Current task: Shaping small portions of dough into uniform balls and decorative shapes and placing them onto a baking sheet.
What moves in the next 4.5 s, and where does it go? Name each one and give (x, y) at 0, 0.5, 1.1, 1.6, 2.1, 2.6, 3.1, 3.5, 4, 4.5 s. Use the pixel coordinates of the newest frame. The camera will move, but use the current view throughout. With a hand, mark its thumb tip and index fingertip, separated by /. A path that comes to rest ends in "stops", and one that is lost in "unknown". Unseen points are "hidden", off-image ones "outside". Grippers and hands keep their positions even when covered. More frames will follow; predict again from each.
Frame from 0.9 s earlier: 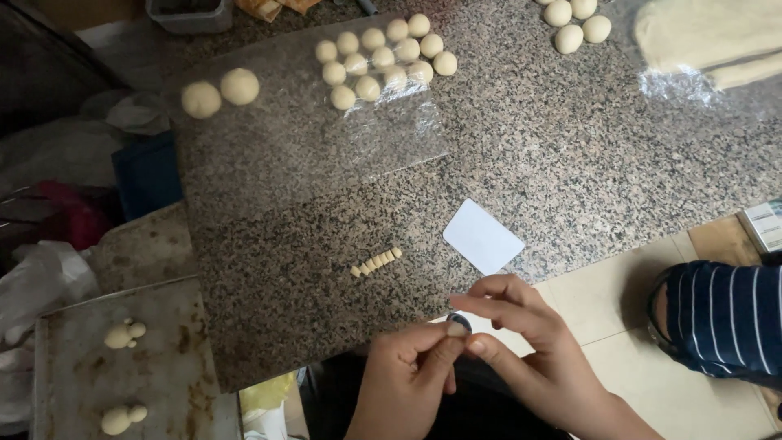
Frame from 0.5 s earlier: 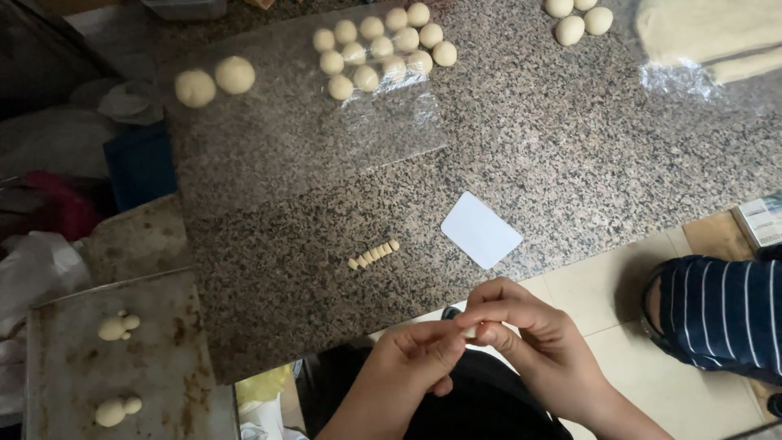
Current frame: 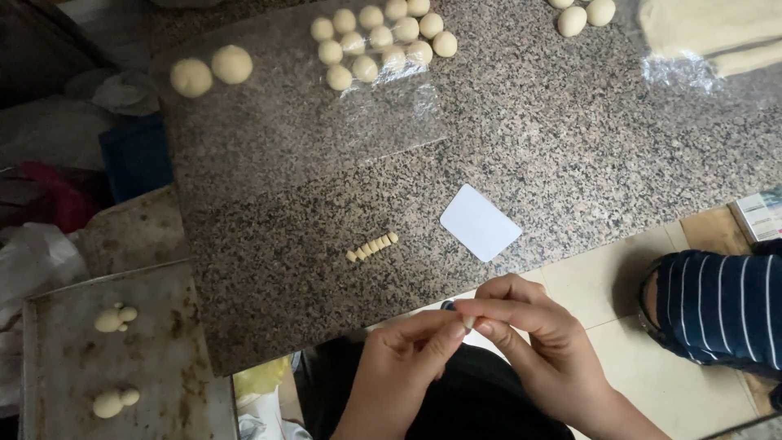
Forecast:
tiny dough piece: (468, 321) (458, 334) hidden hidden (91, 419) (119, 407) stops
tiny dough piece: (392, 237) (392, 237) (392, 237) (392, 237) (392, 237) (392, 237) (392, 237) (392, 237) (401, 231) (359, 253)
left hand: (462, 327)/(476, 319) (451, 327)/(466, 337) (395, 351)/(388, 321) (138, 422)/(139, 416) (136, 409)/(133, 428) (159, 429)/(160, 431) (150, 410)/(156, 414) (235, 322)/(243, 306) (359, 288)/(367, 277) (353, 258)/(362, 257)
right hand: (479, 326)/(457, 307) (461, 348)/(452, 309) (418, 354)/(403, 333) (355, 358)/(337, 315) (319, 397)/(309, 350) (303, 400)/(291, 347) (362, 343)/(362, 322) (421, 249)/(421, 244) (402, 237)/(406, 244) (369, 266)/(352, 258)

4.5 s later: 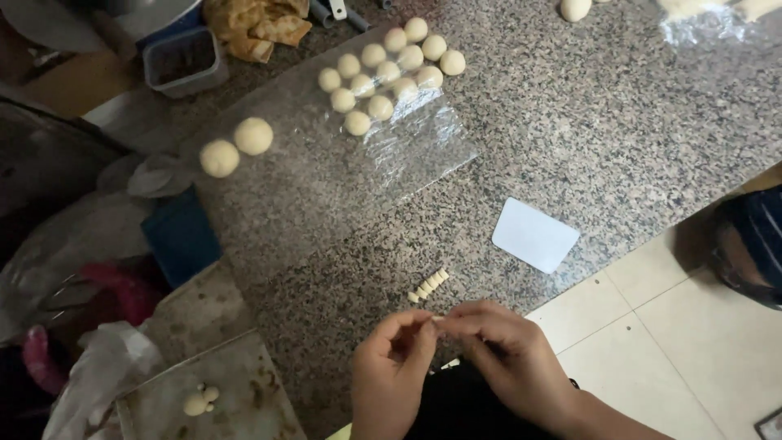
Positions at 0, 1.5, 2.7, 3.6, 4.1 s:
tiny dough piece: (437, 319) (453, 337) (436, 350) (430, 354) (428, 359)
left hand: (433, 326)/(439, 319) (435, 333)/(452, 330) (435, 354)/(432, 345) (427, 364)/(426, 343) (418, 376)/(437, 365)
right hand: (455, 336)/(436, 330) (459, 342)/(448, 337) (443, 356)/(430, 359) (441, 361)/(424, 354) (434, 369)/(431, 358)

